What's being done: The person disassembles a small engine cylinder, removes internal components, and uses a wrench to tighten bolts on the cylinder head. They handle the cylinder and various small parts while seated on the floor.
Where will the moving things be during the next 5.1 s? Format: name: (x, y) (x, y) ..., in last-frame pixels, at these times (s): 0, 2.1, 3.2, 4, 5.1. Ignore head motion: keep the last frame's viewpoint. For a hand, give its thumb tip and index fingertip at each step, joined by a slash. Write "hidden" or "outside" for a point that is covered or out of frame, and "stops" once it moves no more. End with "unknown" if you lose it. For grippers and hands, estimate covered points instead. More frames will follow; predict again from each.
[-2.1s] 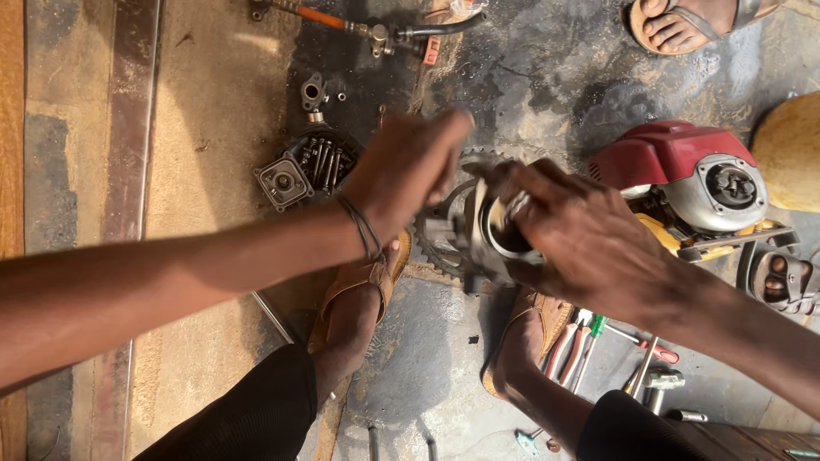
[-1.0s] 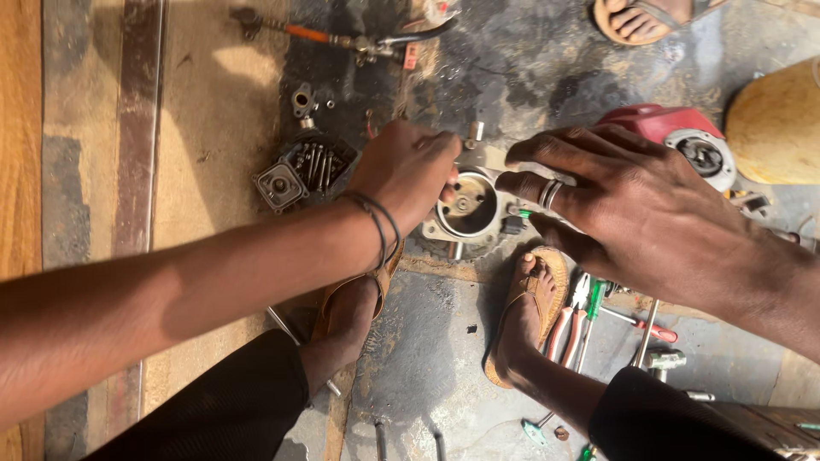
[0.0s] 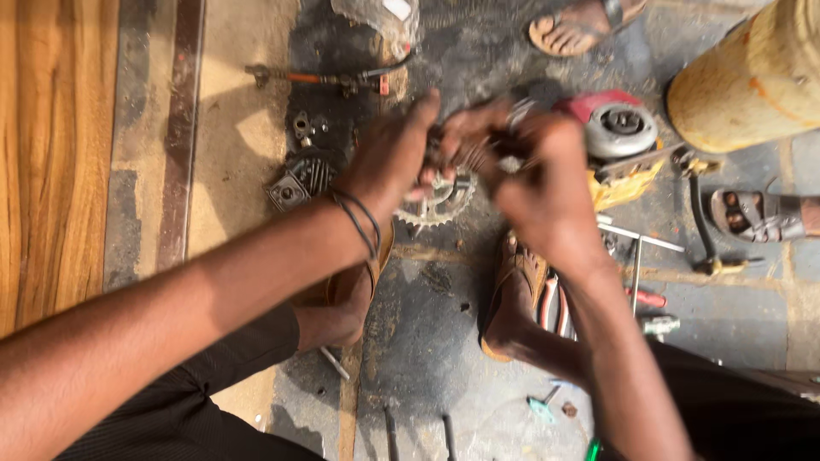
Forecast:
grey metal engine cylinder housing: (459, 156) (424, 164) (412, 163) stops
left hand: (434, 91)/(448, 155) (478, 73)/(471, 120) (461, 95)/(451, 134) (463, 93)/(459, 129) (466, 78)/(464, 126)
right hand: (463, 143)/(459, 131) (421, 196)/(456, 176) (409, 197)/(426, 180) (412, 196)/(422, 185) (419, 195)/(428, 186)

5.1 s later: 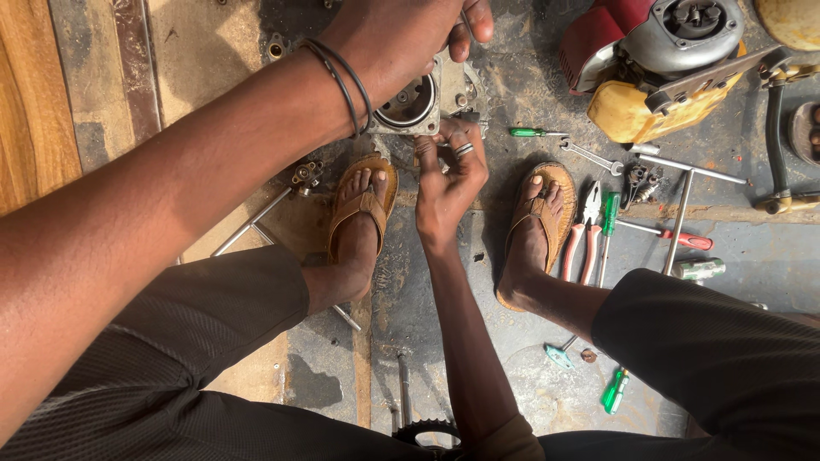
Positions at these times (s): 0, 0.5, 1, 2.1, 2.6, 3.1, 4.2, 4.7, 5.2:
grey metal engine cylinder housing: (415, 97) (414, 101) (416, 104) (428, 113) (429, 115) (437, 116) stops
small steel wrench: (468, 26) (462, 26) (460, 42) (469, 76) (470, 76) hidden hidden hidden hidden
left hand: outside/(473, 45) outside/(474, 27) outside/(469, 54) outside/(471, 71) (488, 2)/(473, 73) (495, 7)/(478, 74) (510, 1)/(493, 69) outside/(489, 75) (502, 5)/(473, 77)
right hand: (423, 135)/(433, 124) (417, 136)/(432, 127) (419, 138)/(429, 128) (424, 139)/(437, 136) (427, 139)/(435, 128) (432, 139)/(443, 128) (437, 140)/(449, 125) (438, 138)/(448, 129) (430, 133)/(441, 120)

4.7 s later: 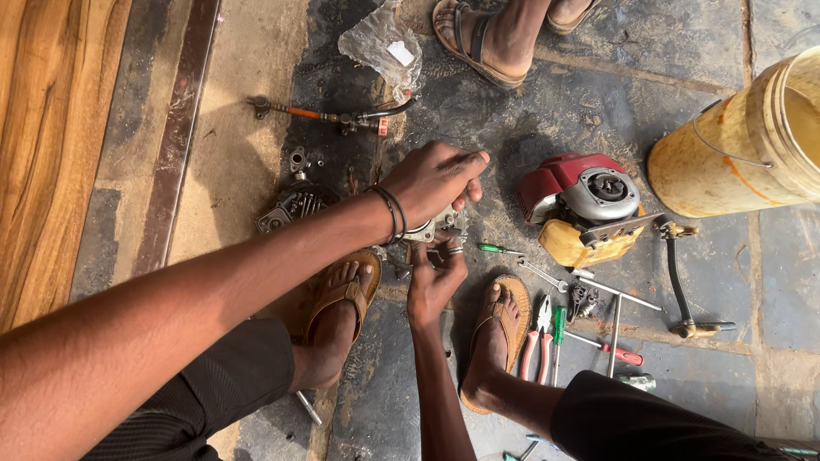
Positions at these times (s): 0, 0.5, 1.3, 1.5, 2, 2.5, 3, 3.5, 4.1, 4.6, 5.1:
grey metal engine cylinder housing: (424, 228) (427, 227) (406, 222) (409, 221) (408, 225) (408, 225) (403, 224) (412, 236) (425, 235) (430, 232) (438, 223)
left hand: (487, 156)/(468, 202) (481, 158)/(456, 201) (449, 166)/(435, 206) (449, 165)/(434, 205) (450, 165)/(435, 206) (451, 170)/(435, 208) (459, 172)/(441, 208) (441, 209)/(431, 222) (450, 205)/(449, 203) (474, 207)/(464, 207) (471, 197)/(466, 199)
right hand: (419, 243)/(428, 237) (414, 238)/(425, 229) (403, 225)/(416, 226) (405, 225)/(428, 217) (406, 225)/(417, 231) (415, 226)/(422, 222) (390, 219)/(420, 201) (428, 219)/(434, 218) (448, 239)/(461, 205) (478, 225)/(484, 212) (449, 249)/(457, 242)

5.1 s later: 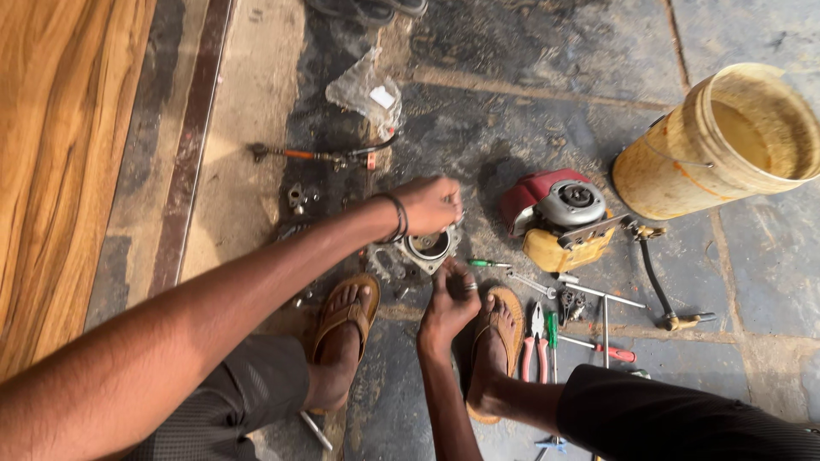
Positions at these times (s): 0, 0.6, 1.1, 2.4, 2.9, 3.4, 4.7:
grey metal engine cylinder housing: (429, 243) (448, 235) (443, 229) (445, 224) (434, 228) (430, 231) (428, 234)
left hand: (457, 215)/(452, 218) (474, 193)/(476, 187) (420, 186)/(422, 188) (420, 236)/(413, 226) (419, 249)/(409, 231) (415, 253)/(404, 228) (409, 251)/(403, 239)
right hand: (442, 266)/(448, 260) (456, 265)/(462, 258) (437, 258)/(456, 257) (443, 256)/(449, 251) (430, 258)/(445, 253) stops

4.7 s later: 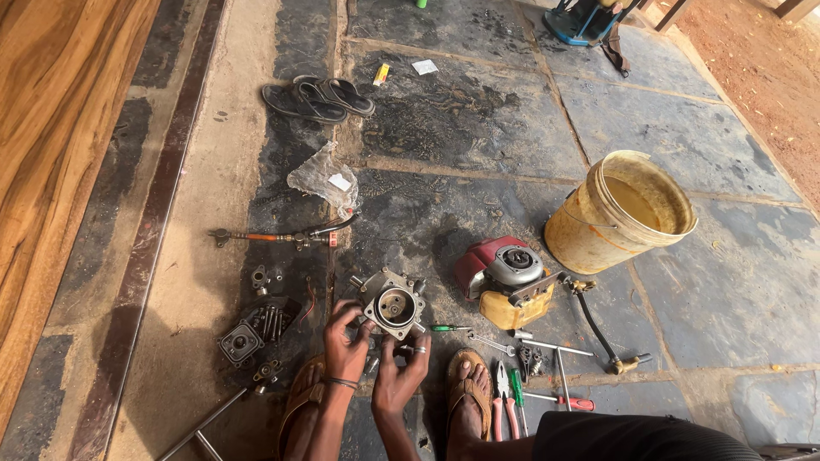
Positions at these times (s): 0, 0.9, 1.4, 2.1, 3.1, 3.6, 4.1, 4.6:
right hand: (391, 324)/(404, 320) (394, 326)/(402, 328) (393, 325)/(400, 330) (394, 327)/(402, 332) (394, 330)/(406, 329) (396, 333)/(405, 339) stops

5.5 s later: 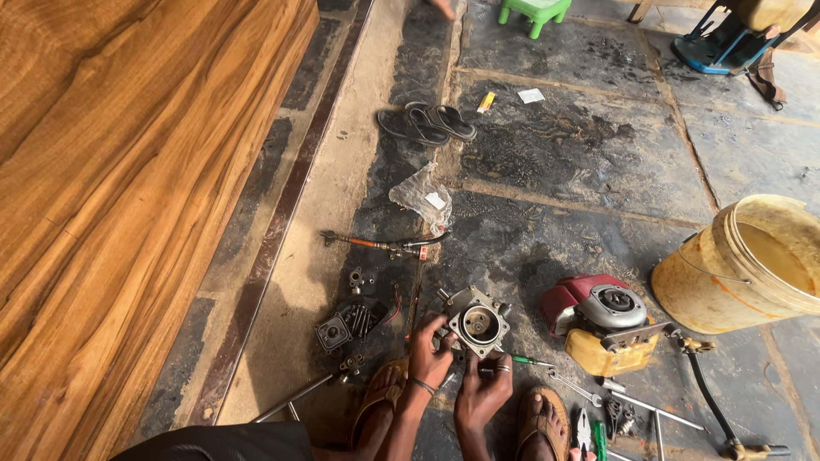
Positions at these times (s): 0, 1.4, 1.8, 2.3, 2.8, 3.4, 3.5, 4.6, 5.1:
grey metal engine cylinder housing: (477, 321) (477, 321) (474, 323) (450, 345) (476, 318) (476, 318) (476, 319) (473, 318) (469, 318)
left hand: (453, 334)/(448, 318) (458, 337)/(450, 323) (447, 336)/(445, 324) (431, 353)/(426, 335) (448, 331)/(449, 307) (444, 343)/(449, 306) (442, 346)/(448, 304) (450, 348)/(449, 308) (441, 337)/(444, 310)
right hand: (474, 352)/(482, 359) (474, 352)/(484, 352) (476, 359)/(482, 358) (452, 375)/(462, 364) (474, 353)/(488, 347) (473, 351)/(482, 354) (477, 353)/(481, 354) (477, 352)/(484, 346) (471, 352)/(479, 352)

